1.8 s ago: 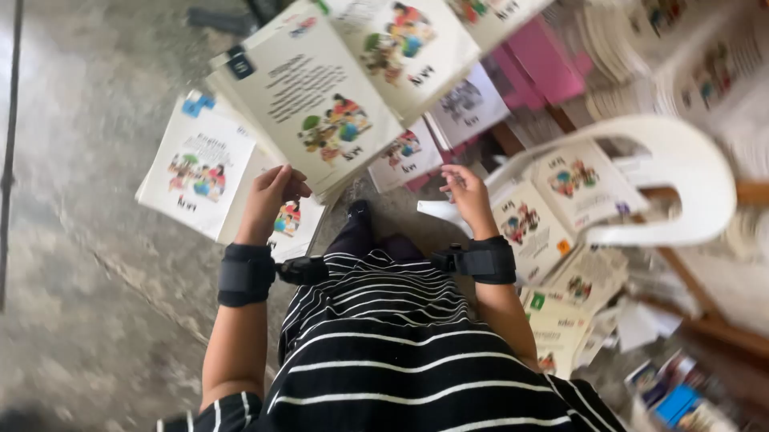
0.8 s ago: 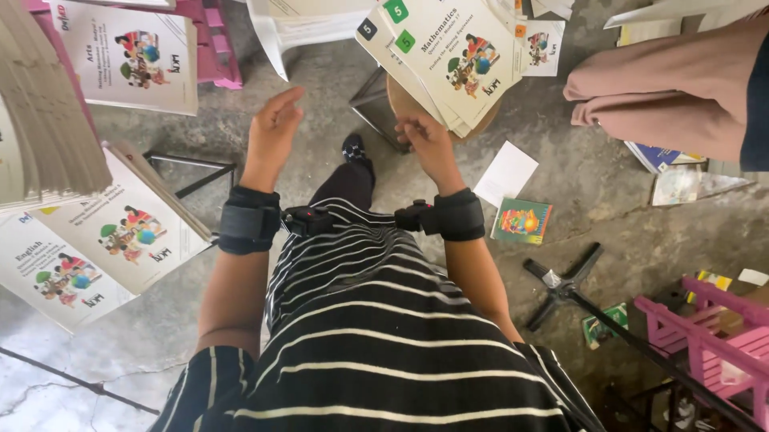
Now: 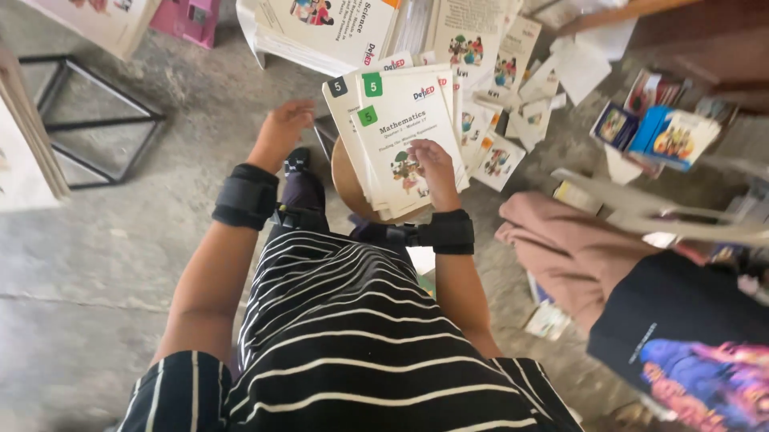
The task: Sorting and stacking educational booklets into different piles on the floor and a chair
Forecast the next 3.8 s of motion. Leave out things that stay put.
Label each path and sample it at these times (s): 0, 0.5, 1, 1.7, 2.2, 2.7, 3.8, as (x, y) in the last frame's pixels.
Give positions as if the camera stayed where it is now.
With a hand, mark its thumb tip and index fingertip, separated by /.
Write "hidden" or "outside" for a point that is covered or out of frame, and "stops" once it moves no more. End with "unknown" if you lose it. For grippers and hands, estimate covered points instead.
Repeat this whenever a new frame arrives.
Mathematics Module 17 booklet: (406, 150) (403, 136) (410, 140) (442, 153) (444, 100) (500, 86) outside
left hand: (308, 119)/(312, 104) (382, 157)/(360, 155) (375, 155)/(368, 150) (391, 160)/(396, 148) (387, 136)/(383, 137) (430, 122)/(422, 118) outside
right hand: (419, 150)/(412, 144) (445, 150)/(457, 135) (453, 155)/(455, 138) (467, 149)/(458, 140) (486, 135)/(486, 138) (532, 156)/(531, 145) (715, 12)/outside

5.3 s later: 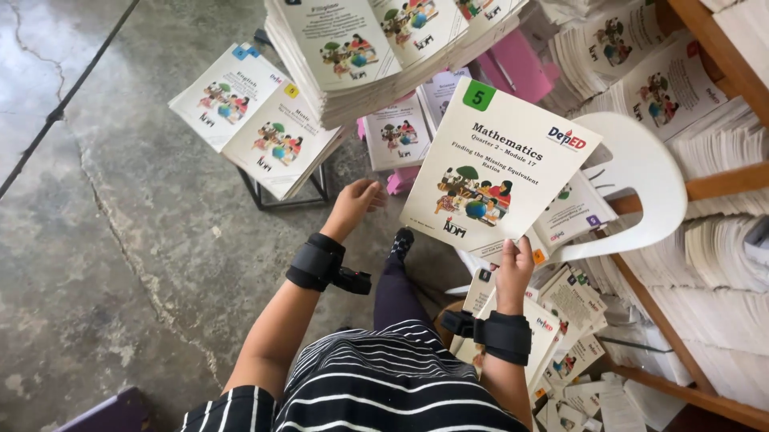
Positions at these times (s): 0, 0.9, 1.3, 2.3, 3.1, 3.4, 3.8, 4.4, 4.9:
Mathematics Module 17 booklet: (495, 174) (456, 46) (419, 24) (408, 10) stops
left hand: (378, 184)/(382, 189) (389, 29)/(385, 50) (377, 30)/(374, 56) (297, 20)/(299, 23) (301, 55)/(278, 52) (318, 15)/(288, 3) outside/(458, 5) (601, 87)/(594, 96) (573, 193)/(567, 201)
right hand: (510, 241)/(510, 233) (500, 79)/(502, 79) (462, 42)/(462, 40) (376, 64)/(376, 50) (371, 67)/(372, 50) (412, 53)/(417, 36) (508, 93)/(499, 111) (571, 194)/(575, 189) (578, 256)/(584, 255)

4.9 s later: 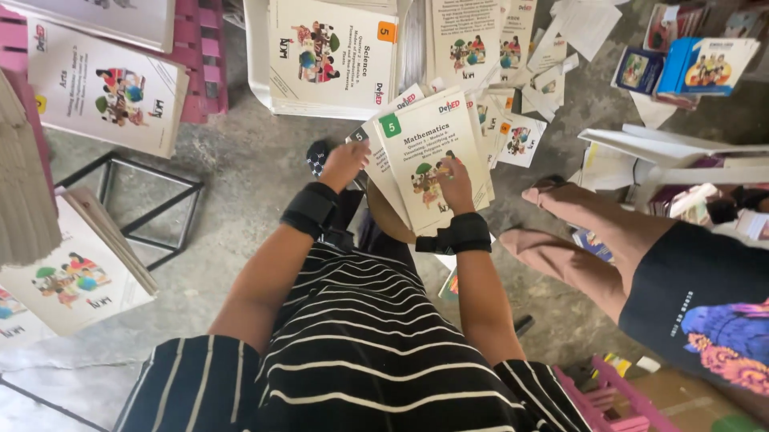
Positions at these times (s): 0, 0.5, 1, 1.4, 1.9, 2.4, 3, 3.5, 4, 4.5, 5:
Mathematics Module 6 booklet: (433, 162) (422, 129) (432, 142) (462, 128) (461, 168) (460, 155) (382, 223) (171, 274) outside outside outside
left hand: (364, 145)/(370, 150) (390, 154)/(377, 155) (405, 170)/(400, 169) (411, 176)/(406, 158) (393, 193)/(403, 184) (390, 175)/(383, 168) (324, 267)/(315, 256) (175, 311)/(171, 292) outside outside outside
right hand: (437, 175)/(441, 160) (451, 152)/(467, 128) (468, 148)/(469, 143) (489, 155)/(490, 138) (483, 170)/(489, 143) (476, 152)/(483, 146) (422, 183)/(424, 182) (318, 196)/(322, 206) (227, 139)/(218, 138) (97, 15)/(91, 4) outside

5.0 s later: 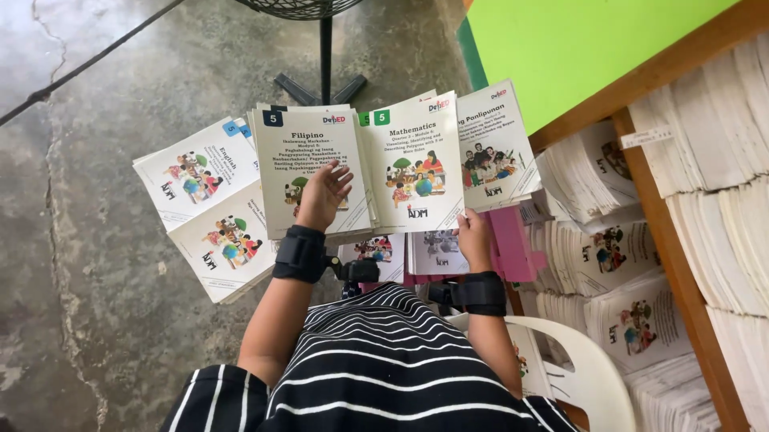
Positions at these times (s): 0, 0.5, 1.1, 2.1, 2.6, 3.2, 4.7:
Mathematics Module 6 booklet: (416, 162) (412, 153) (464, 159) stops
left hand: (329, 166)/(335, 159) (329, 169)/(334, 164) (334, 168)/(338, 167) (382, 232)/(388, 230) (412, 240)/(415, 240) (444, 320)/(444, 318) (431, 381)/(445, 385)
right hand: (458, 217)/(458, 211) (454, 202)/(462, 187) (458, 221)/(480, 197) (469, 325)/(491, 313) (468, 358)/(477, 349) outside outside

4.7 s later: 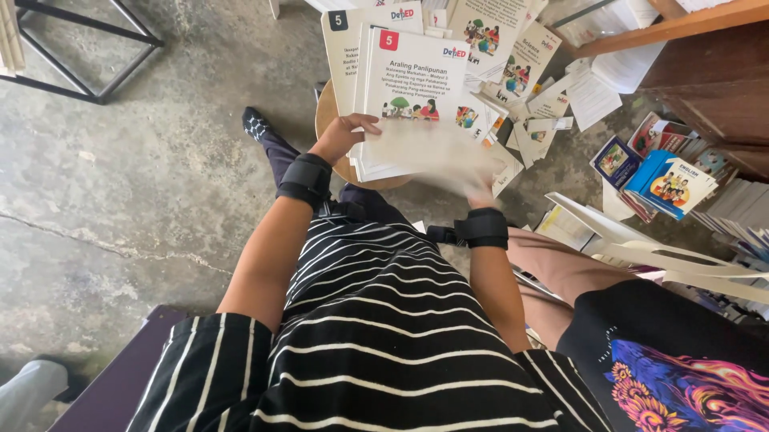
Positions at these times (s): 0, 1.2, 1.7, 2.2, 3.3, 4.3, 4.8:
Mathematics Module 6 booklet: (430, 156) (248, 225) outside outside outside outside outside
left hand: (365, 140)/(378, 131) (243, 179)/(250, 160) (55, 69)/(49, 53) outside outside outside outside
right hand: (453, 165)/(461, 149) (344, 177)/(338, 161) (220, 45)/(221, 29) outside outside outside outside

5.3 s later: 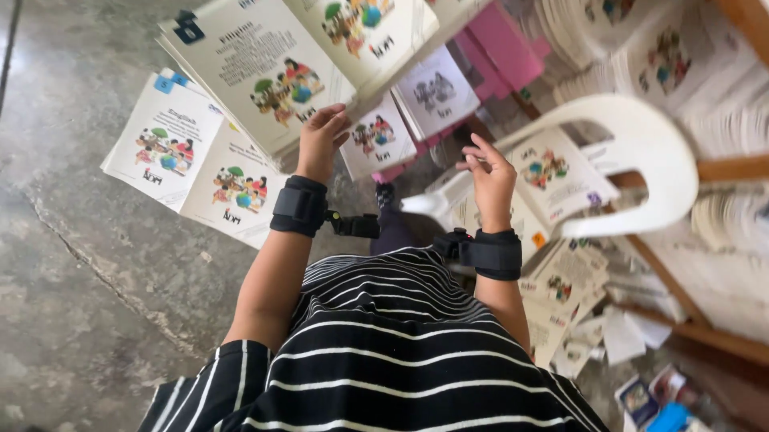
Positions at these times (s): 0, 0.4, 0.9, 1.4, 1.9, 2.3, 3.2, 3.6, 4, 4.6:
Araling Panlipunan booklet with red tab: (521, 311) (521, 311) (521, 311) (521, 311) (463, 253) (468, 244) (460, 282) (444, 243) (425, 180) (446, 99)
left hand: (345, 113)/(344, 108) (359, 160)/(359, 161) (390, 210)/(404, 225) (423, 237)/(434, 244) (413, 258)/(420, 263) (440, 264)/(428, 252) (459, 292)/(460, 285) (443, 270)/(445, 261) (392, 201)/(389, 190) (380, 112)/(378, 94)
right hand: (469, 158)/(471, 137) (447, 223)/(438, 234) (450, 288)/(450, 279) (492, 274)/(500, 266) (491, 292)/(506, 290) (507, 297)/(515, 283) (500, 307)/(500, 297) (496, 288)/(494, 283) (464, 236)/(465, 226) (491, 171)/(493, 158)

